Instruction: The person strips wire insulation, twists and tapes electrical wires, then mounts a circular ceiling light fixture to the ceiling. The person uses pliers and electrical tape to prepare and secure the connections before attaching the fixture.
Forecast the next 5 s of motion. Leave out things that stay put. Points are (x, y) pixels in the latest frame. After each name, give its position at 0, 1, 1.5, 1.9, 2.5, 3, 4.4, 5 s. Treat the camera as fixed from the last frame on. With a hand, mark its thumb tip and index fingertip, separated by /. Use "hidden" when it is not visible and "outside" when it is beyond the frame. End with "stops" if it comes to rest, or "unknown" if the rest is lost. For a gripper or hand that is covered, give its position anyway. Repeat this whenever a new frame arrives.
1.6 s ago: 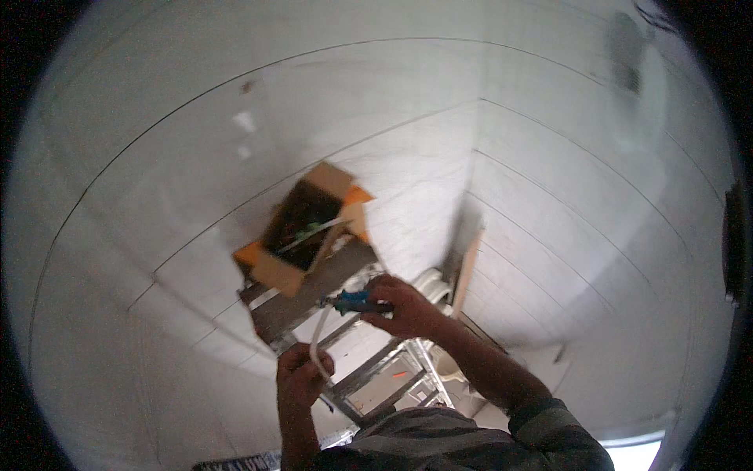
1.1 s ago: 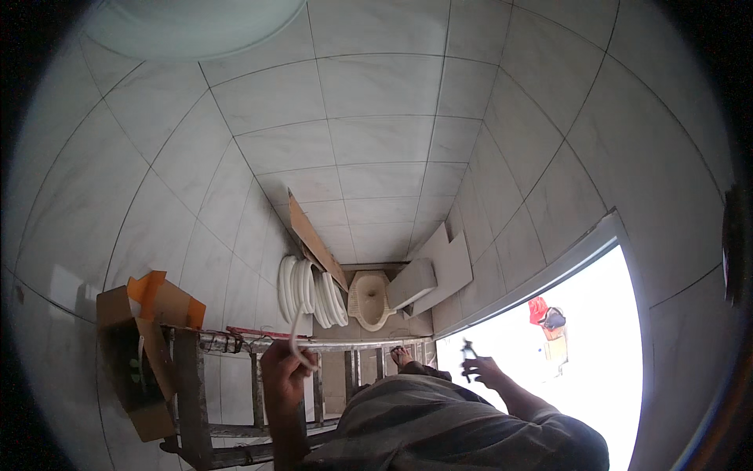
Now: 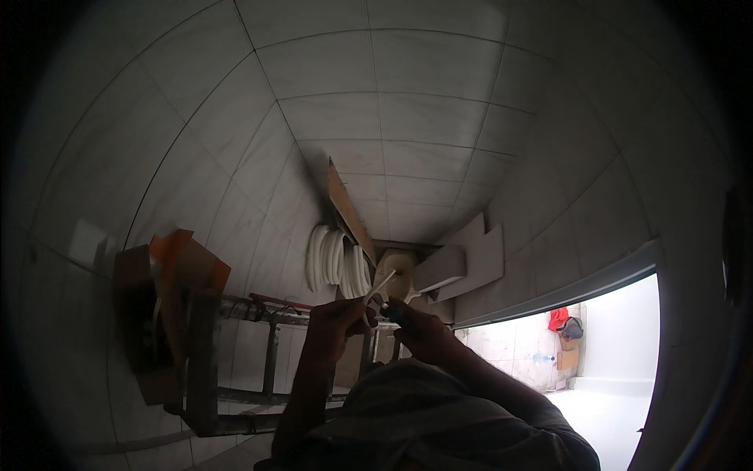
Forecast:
blue-handled pliers: (395, 312) (397, 322) (362, 329) (360, 328) (364, 324) (161, 296) hidden hidden
white insulating sleeve: (378, 291) (376, 328) (333, 345) (335, 343) (342, 345) (223, 351) hidden hidden
left hand: (361, 308)/(369, 310) (374, 316)/(383, 318) (330, 324)/(346, 319) (329, 323)/(346, 319) (336, 333)/(339, 325) (235, 359)/(239, 348) unknown
right hand: (397, 335)/(391, 301) (392, 336)/(390, 318) (371, 338)/(341, 314) (368, 338)/(344, 318) (365, 339)/(359, 325) (181, 309)/(165, 289) unknown

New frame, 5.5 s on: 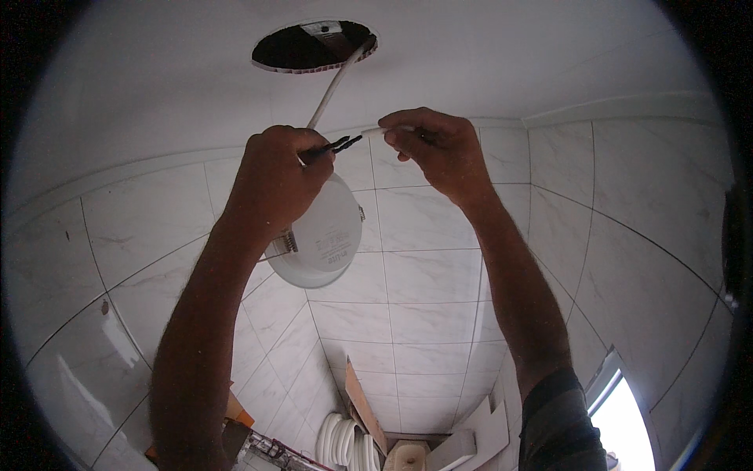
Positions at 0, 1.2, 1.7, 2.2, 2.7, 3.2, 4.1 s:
round white downlight: (316, 233) (320, 227) (324, 226) (324, 227) (320, 212) (355, 249) (328, 240)
white insulating sleeve: (386, 131) (378, 133) (367, 146) (366, 148) (358, 130) (363, 133) (372, 139)
white insulating sleeve: hidden hidden hidden hidden hidden (354, 140) (426, 118)
white cable with taped wires: (315, 119) (322, 118) (326, 119) (330, 119) (320, 106) (351, 78) (335, 104)
left hand: (328, 157)/(321, 154) (334, 155)/(324, 154) (335, 153)/(328, 151) (339, 155)/(333, 155) (308, 133)/(304, 104) (340, 134)/outside (343, 143)/(338, 129)
right hand: (389, 135)/(384, 125) (375, 136)/(375, 135) (370, 141)/(382, 170) (375, 135)/(376, 151) (418, 108)/(417, 120) (382, 157)/(366, 99) (424, 126)/(423, 118)

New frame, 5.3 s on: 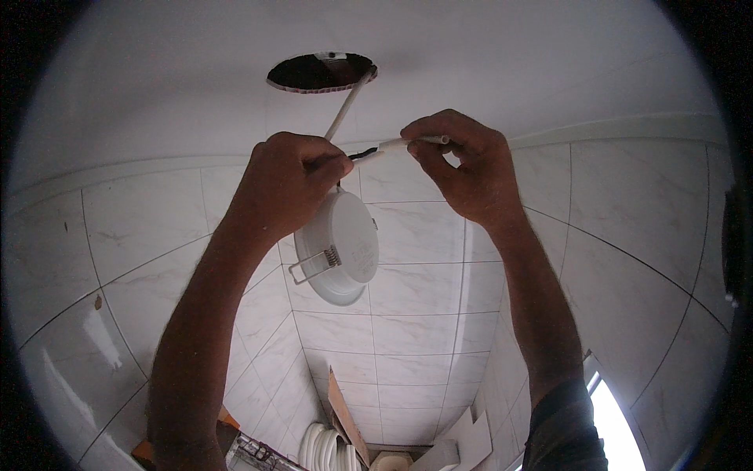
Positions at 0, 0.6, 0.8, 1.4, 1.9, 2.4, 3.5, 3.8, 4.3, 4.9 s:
round white downlight: (338, 247) (338, 247) (339, 247) (341, 249) (341, 246) (338, 246) (340, 249) (327, 202) (317, 190) (333, 189)
white insulating sleeve: (365, 160) (367, 160) (363, 162) (352, 168) (368, 154) (375, 154) (371, 160) (354, 107) (347, 106) (311, 78)
white insulating sleeve: (414, 142) (413, 142) (406, 146) (387, 150) (371, 162) (388, 160) (375, 170) (364, 127) (357, 123) (362, 119)
white cable with taped wires: (333, 130) (334, 129) (334, 129) (333, 134) (335, 134) (340, 134) (340, 130) (331, 99) (335, 95) (339, 106)
left hand: (344, 162)/(337, 163) (344, 162)/(338, 162) (343, 162)/(338, 162) (340, 174)/(335, 168) (345, 172)/(338, 166) (347, 172)/(344, 167) (351, 168)/(341, 161) (330, 129)/(320, 115) (329, 116)/(320, 104) (320, 94)/(323, 112)
right hand: (415, 144)/(407, 136) (413, 146)/(406, 141) (405, 149)/(400, 140) (388, 153)/(388, 140) (386, 175)/(388, 173) (399, 165)/(394, 155) (379, 166)/(393, 173) (389, 122)/(389, 122) (367, 128)/(371, 120) (389, 110)/(381, 107)

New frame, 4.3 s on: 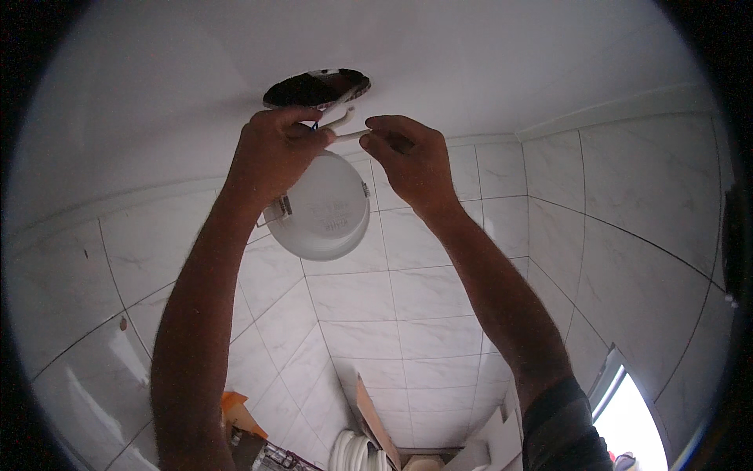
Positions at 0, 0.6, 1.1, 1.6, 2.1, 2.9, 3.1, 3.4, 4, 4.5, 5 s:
round white downlight: (320, 206) (335, 205) (329, 226) (323, 199) (317, 174) (306, 160) (321, 143) (328, 152) (302, 157) (291, 142) (292, 157)
white insulating sleeve: (341, 120) (301, 97) (327, 120) (342, 90) (345, 84) (352, 80) stops
white insulating sleeve: (354, 135) (359, 130) (352, 126) (346, 122) (352, 99) (344, 95) (356, 93) (350, 96) (350, 100) stops
white cable with taped wires: (329, 110) (334, 121) (350, 132) (349, 97) (343, 95) (333, 98) (351, 90) (336, 92) (340, 102) (343, 98) (340, 105)
left hand: (326, 132)/(317, 120) (314, 111)/(320, 128) (333, 146)/(337, 142) (328, 119)/(321, 114) (326, 106)/(322, 91) (313, 105)/(311, 99) (356, 167)/(326, 93) (354, 206)/(314, 88) (252, 129)/(268, 121) (250, 148)/(276, 138) (263, 178)/(240, 124)
right hand: (365, 139)/(368, 130) (383, 119)/(376, 116) (350, 128)/(349, 119) (345, 149)/(345, 130) (340, 145)/(345, 101) (338, 125)/(347, 88) (344, 121)/(353, 85) (345, 113)/(353, 86) (355, 114)/(357, 102) (342, 138)/(348, 100) (339, 151)/(336, 133)

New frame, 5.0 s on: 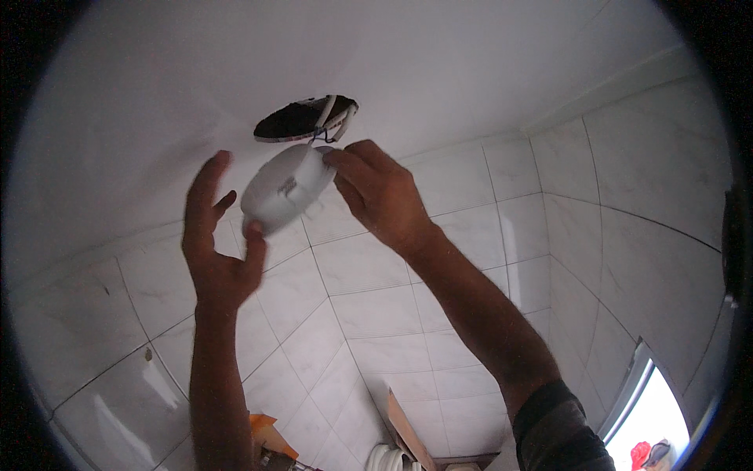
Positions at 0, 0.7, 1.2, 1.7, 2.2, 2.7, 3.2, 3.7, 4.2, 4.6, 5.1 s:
round white downlight: (288, 188) (294, 215) (316, 228) (305, 220) (285, 208) (293, 204) (285, 184) (292, 166) (292, 140) (294, 134) (307, 139)
white insulating sleeve: (345, 124) (336, 141) (341, 142) (341, 144) (340, 144) (338, 134) hidden hidden hidden hidden hidden
left hand: (262, 212)/(232, 163) (285, 243)/(280, 201) (316, 288)/(261, 197) (299, 254)/(239, 208) (281, 236)/(225, 197) (246, 212)/(227, 199) (251, 223)/(223, 182) (269, 204)/(244, 172) (244, 176)/(254, 153) (242, 172)/(254, 145) (260, 168)/(267, 140)
right hand: (336, 176)/(329, 158) (341, 162)/(337, 143) (339, 153)/(337, 144) (337, 156)/(335, 145) (337, 156)/(335, 133) (337, 145)/(337, 128) (327, 132)/(330, 117) (347, 123)/(339, 108) (361, 129)/(352, 107) (358, 122)/(345, 93) (363, 128)/(359, 114)

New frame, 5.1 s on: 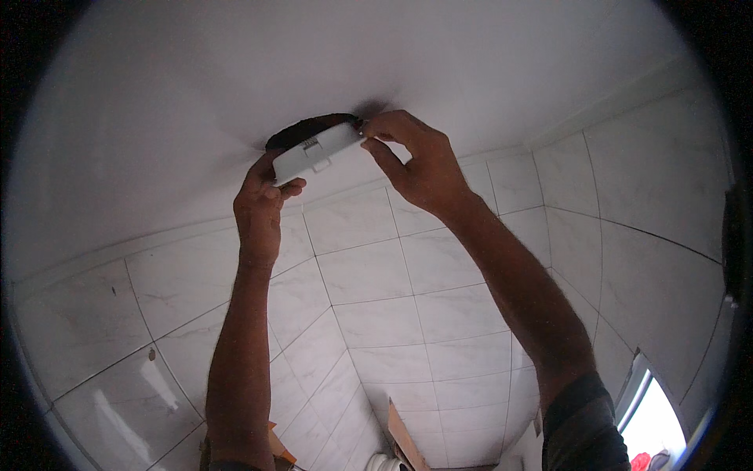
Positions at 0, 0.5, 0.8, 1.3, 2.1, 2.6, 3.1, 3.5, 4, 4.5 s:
left hand: (271, 179)/(279, 152) (283, 171)/(281, 145) (277, 172)/(279, 150) (256, 162)/(309, 147) (289, 173)/(274, 163) (317, 172)/(294, 145) (324, 160)/(302, 150) (317, 137)/(298, 146) (294, 150)/(283, 146) (275, 158)/(267, 150)
right hand: (370, 144)/(366, 131) (370, 148)/(362, 122) (358, 151)/(335, 118) (360, 160)/(338, 127) (354, 154)/(335, 124) (350, 169)/(336, 134) (317, 133)/(352, 139) (321, 119)/(352, 136) (346, 148)/(333, 132) (360, 127)/(346, 113)

